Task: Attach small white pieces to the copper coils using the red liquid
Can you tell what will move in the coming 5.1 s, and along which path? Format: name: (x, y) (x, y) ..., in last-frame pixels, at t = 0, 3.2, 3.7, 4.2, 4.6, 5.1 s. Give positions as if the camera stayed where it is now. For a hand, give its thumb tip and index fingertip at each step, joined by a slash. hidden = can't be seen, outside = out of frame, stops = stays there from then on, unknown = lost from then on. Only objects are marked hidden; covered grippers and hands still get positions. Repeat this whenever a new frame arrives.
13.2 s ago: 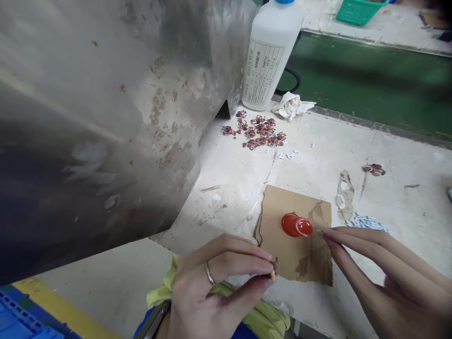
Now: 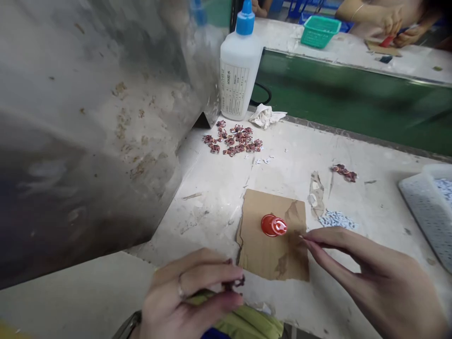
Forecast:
small white piece: hidden hidden (319, 237) (315, 236) (295, 231) (287, 229)
right hand: (313, 249)/(308, 244) (337, 237)/(329, 232) (331, 248)/(327, 242) (322, 249)/(322, 239) (303, 246)/(300, 237) (299, 241)/(291, 235)

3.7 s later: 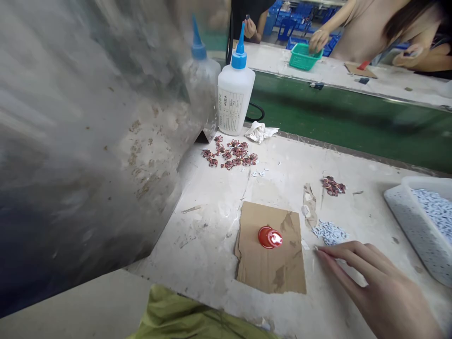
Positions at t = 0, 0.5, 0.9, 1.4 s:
small white piece: (315, 249) (311, 248) (292, 243) (284, 241)
right hand: (326, 259)/(323, 253) (318, 260)/(318, 250) (299, 258)/(296, 249) (296, 253)/(287, 247)

